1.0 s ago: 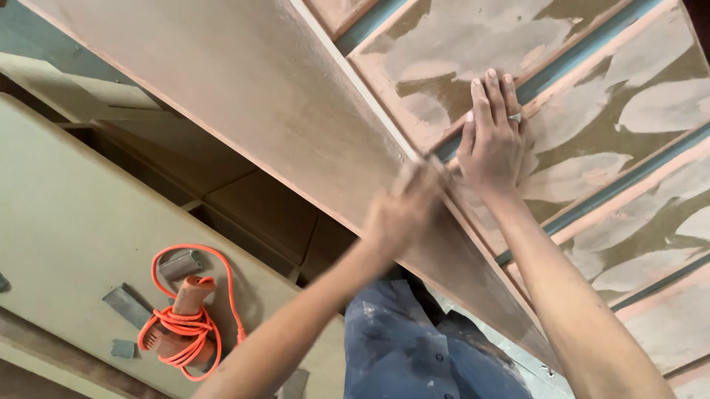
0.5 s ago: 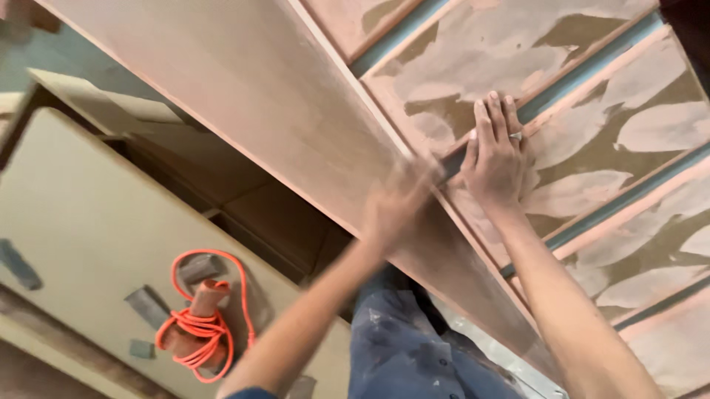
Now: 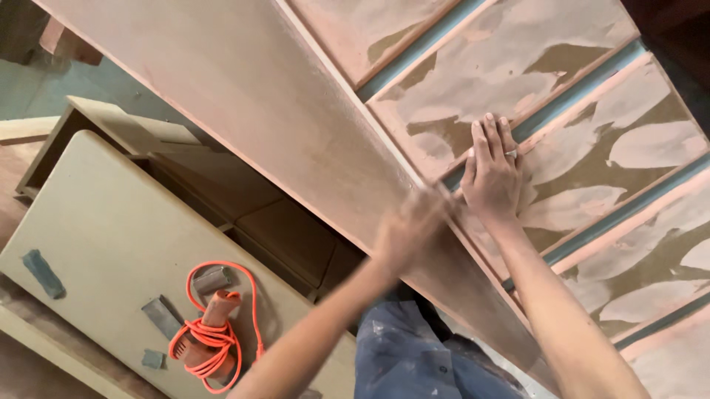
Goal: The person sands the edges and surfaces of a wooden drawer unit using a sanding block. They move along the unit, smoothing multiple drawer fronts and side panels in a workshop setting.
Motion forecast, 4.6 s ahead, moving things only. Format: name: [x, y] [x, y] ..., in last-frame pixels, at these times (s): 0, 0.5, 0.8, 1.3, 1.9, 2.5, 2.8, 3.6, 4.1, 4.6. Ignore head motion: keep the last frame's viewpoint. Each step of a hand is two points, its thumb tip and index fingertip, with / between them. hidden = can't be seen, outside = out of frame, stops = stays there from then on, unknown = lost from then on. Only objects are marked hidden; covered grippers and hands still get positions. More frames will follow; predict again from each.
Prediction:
small blue-gray sanding block: [433, 201] hidden hidden hidden hidden [426, 259] [498, 244] hidden hidden hidden
left hand: [412, 231]/[445, 202] [393, 180]/[414, 144] [381, 183]/[413, 152] [376, 157]/[394, 128] [466, 321]/[495, 292] [426, 274]/[426, 271] [486, 272]/[472, 264] [369, 170]/[394, 140] [347, 146]/[366, 106] [339, 119]/[351, 82]
right hand: [473, 153]/[476, 123] [475, 152]/[479, 123] [475, 155]/[478, 125] [474, 153]/[477, 126] [485, 149]/[483, 130] [461, 238]/[448, 226] [496, 246]/[503, 219] [499, 275]/[517, 266] [444, 247]/[471, 231] [419, 226]/[449, 211]

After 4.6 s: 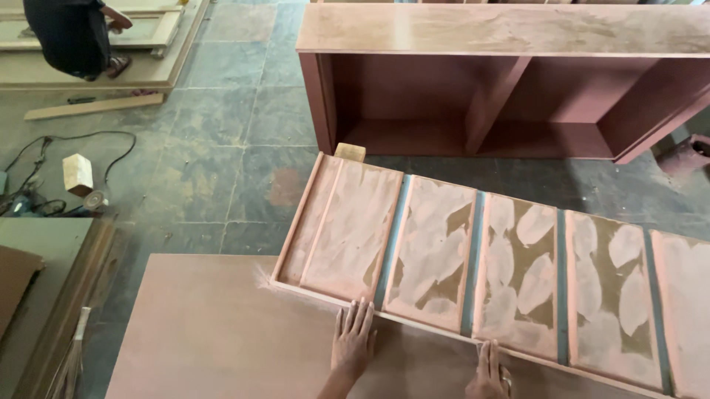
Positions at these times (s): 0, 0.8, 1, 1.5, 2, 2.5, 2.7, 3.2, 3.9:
left hand: [374, 331]/[368, 303] [375, 329]/[368, 303] [375, 329]/[368, 303] [419, 352]/[410, 319] [439, 355]/[423, 323] [427, 356]/[421, 321] [414, 347]/[412, 314] [389, 338]/[388, 302] [384, 348]/[380, 310]
right hand: [478, 365]/[486, 338] [496, 357]/[504, 333] [488, 356]/[495, 330] [459, 366]/[469, 325] [463, 373]/[468, 331] [466, 368]/[470, 332] [468, 357]/[469, 325] [465, 352]/[478, 324] [464, 364]/[476, 334]

